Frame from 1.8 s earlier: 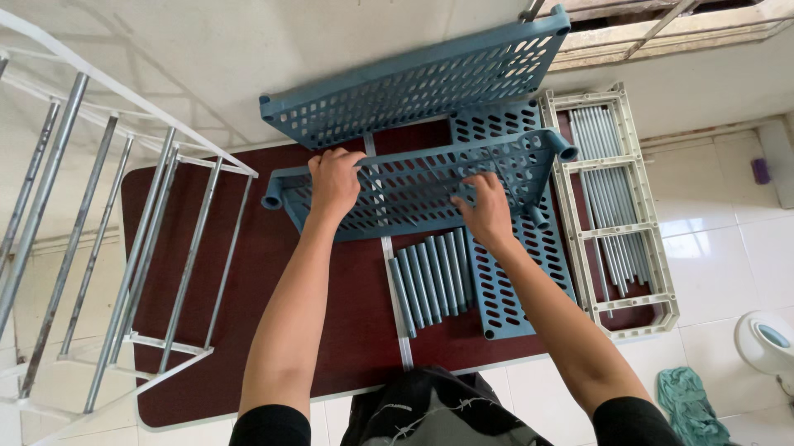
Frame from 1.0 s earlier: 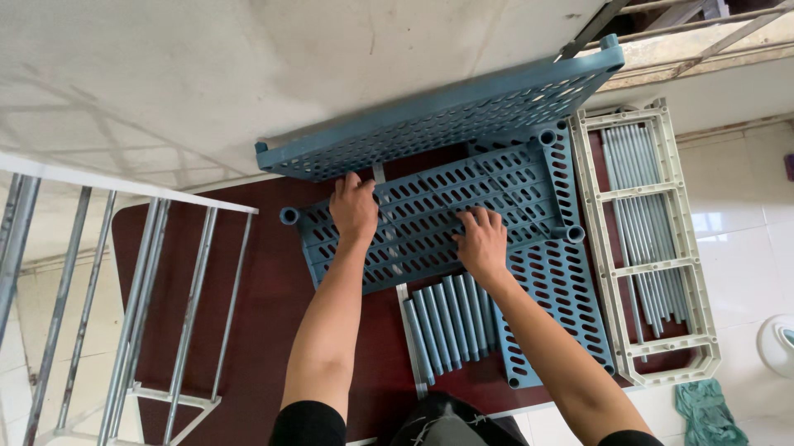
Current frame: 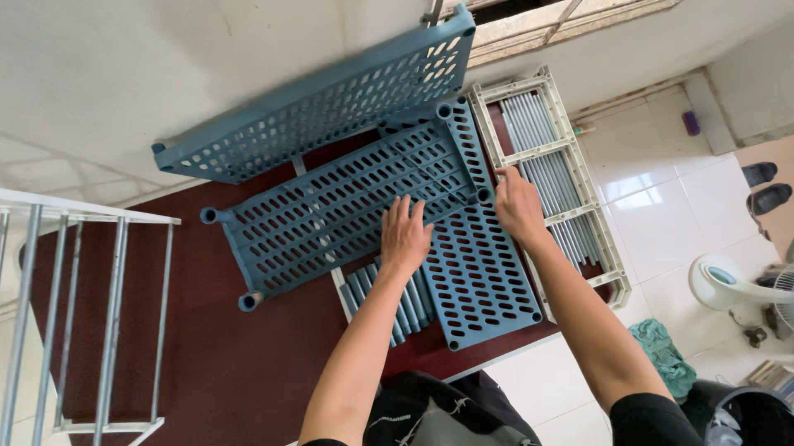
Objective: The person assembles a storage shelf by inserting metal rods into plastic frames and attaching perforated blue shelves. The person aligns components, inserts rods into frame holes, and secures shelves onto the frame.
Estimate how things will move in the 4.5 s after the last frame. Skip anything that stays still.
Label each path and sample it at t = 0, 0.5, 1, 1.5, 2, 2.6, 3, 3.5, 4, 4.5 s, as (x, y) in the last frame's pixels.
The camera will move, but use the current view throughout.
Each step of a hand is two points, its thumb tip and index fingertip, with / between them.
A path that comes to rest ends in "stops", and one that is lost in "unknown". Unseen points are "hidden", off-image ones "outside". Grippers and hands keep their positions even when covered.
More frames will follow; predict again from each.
left hand: (432, 226)/(419, 200) (464, 224)/(443, 183) (466, 221)/(446, 180) (467, 221)/(446, 181) (466, 223)/(446, 182) stops
right hand: (502, 180)/(499, 173) (476, 191)/(489, 195) (480, 198)/(492, 194) (479, 192)/(491, 197) (478, 201)/(493, 197) (481, 199)/(492, 200) (479, 203)/(502, 195) (483, 203)/(496, 196) (487, 215)/(495, 191) (491, 214)/(496, 199)

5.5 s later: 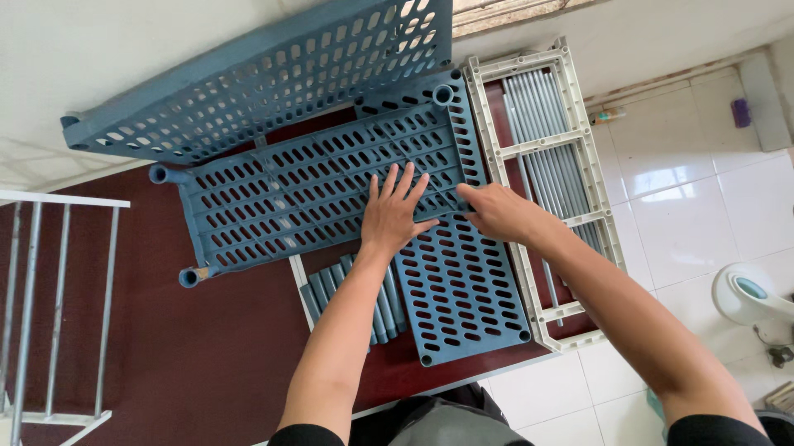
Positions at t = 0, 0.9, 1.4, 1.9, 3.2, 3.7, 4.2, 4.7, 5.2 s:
short blue plastic tube: hidden hidden (467, 203) hidden (286, 330) (298, 334) (297, 341) stops
left hand: (437, 226)/(425, 175) (436, 224)/(425, 174) (436, 223)/(425, 174) (435, 225)/(424, 176) (290, 337)/(278, 331) (297, 343)/(291, 337) (274, 343)/(281, 341) (270, 346)/(276, 343) (176, 302)/(169, 280)
right hand: (467, 218)/(466, 199) (470, 209)/(469, 201) (463, 221)/(474, 193) (472, 208)/(459, 196) (308, 335)/(294, 313) (311, 338)/(303, 312) (315, 345)/(309, 315) (291, 342)/(284, 311) (219, 296)/(206, 268)

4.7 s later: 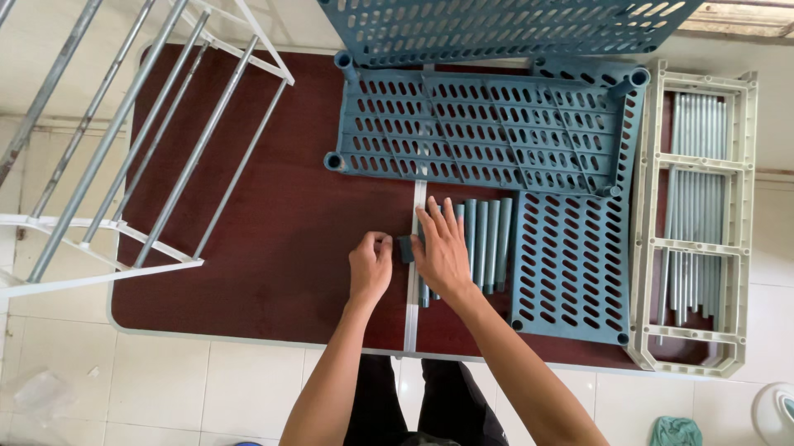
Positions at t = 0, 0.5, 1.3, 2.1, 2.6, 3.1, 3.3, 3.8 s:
left hand: (388, 237)/(388, 239) (330, 161)/(336, 138) (341, 167)/(336, 154) (350, 153)/(327, 156) (346, 169)/(336, 150) (352, 155)/(331, 156) (345, 147)/(329, 162) (341, 158)/(337, 153)
right hand: (414, 237)/(420, 207) (362, 174)/(362, 145) (353, 169)/(353, 161) stops

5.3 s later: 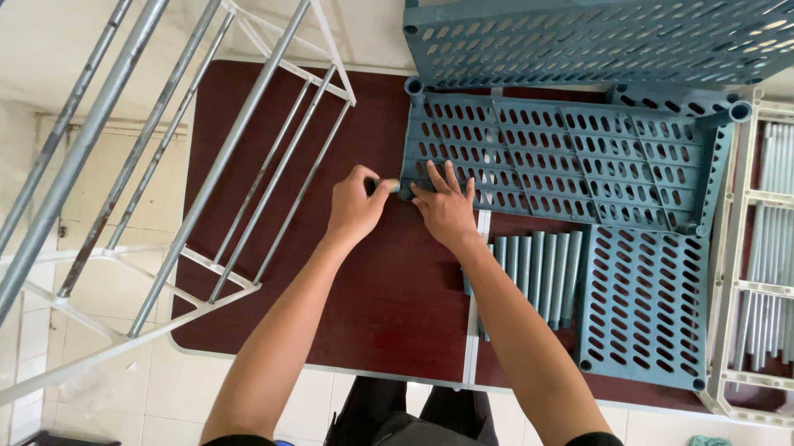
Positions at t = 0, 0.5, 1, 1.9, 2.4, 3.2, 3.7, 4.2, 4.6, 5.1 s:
short blue tube with tan tape: (382, 187) (406, 233) (431, 256) (452, 270) (455, 275) (460, 282) stops
left hand: (392, 182)/(377, 185) (409, 243)/(412, 222) (441, 265)/(427, 255) (441, 273)/(442, 269) (449, 278)/(447, 266) (422, 219)/(415, 189) (421, 207)/(411, 188) (405, 114)/(417, 83) (415, 106)/(411, 84) (422, 106)/(404, 93)
right hand: (416, 203)/(412, 189) (440, 210)/(432, 193) (476, 255)/(470, 233) (481, 267)/(480, 243) (494, 265)/(490, 242) (455, 229)/(452, 208) (456, 225)/(456, 205) (426, 162)/(436, 109) (427, 157)/(425, 104) (428, 157)/(429, 109)

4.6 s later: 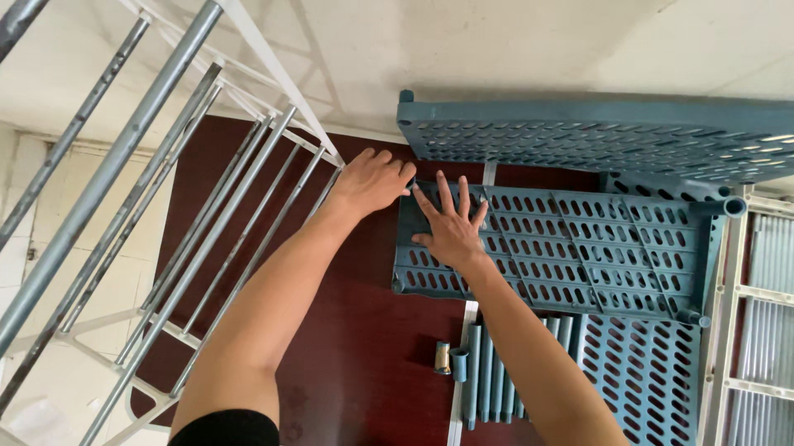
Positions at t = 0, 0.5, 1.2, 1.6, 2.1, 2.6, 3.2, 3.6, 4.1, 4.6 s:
short blue plastic tube: (410, 187) (411, 180) (414, 179) (415, 179) hidden hidden hidden (413, 163) (413, 170) (414, 178)
left hand: (404, 192)/(402, 170) (411, 191)/(395, 177) (413, 197)/(407, 177) (421, 186)/(401, 173) (409, 190)/(408, 177) (415, 171)/(408, 165) (409, 181)/(410, 170) (408, 179)/(403, 177) (413, 186)/(399, 173) (416, 165)/(403, 170)

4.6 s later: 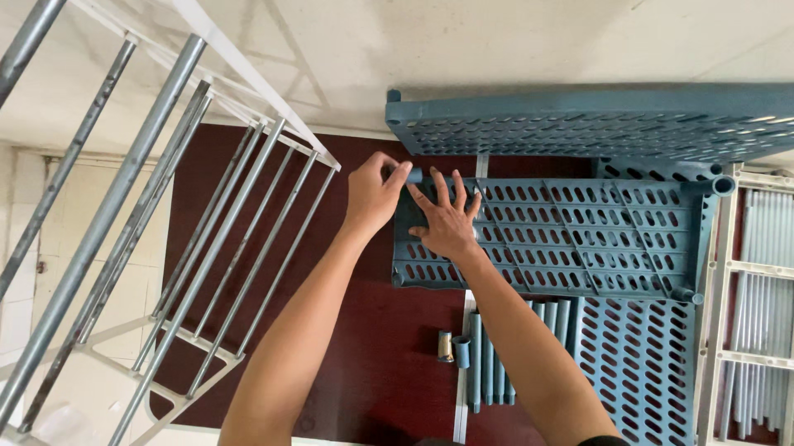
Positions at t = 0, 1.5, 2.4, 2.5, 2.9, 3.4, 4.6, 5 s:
blue perforated shelf panel: (545, 237) (530, 265) (530, 265) (530, 265) (530, 255) (523, 245) (535, 229) (537, 229)
short blue plastic tube: (408, 175) (421, 336) (417, 350) (417, 350) (417, 350) (417, 350) hidden hidden
short blue plastic tube: (713, 187) (713, 187) (713, 187) (713, 187) (684, 203) (677, 204) (652, 193) (647, 197)
left hand: (408, 163)/(396, 168) (426, 376)/(413, 355) (465, 345)/(462, 331) (468, 333)/(467, 318) (458, 306)/(467, 296) (452, 292)/(454, 286) (677, 192)/(685, 189) (682, 190)/(676, 185)
right hand: (412, 235)/(408, 185) (459, 401)/(472, 373) (529, 347)/(531, 318) (535, 337)/(537, 311) (556, 313)/(554, 307) (541, 306)/(541, 301) (646, 214)/(683, 195) (641, 215)/(679, 196)

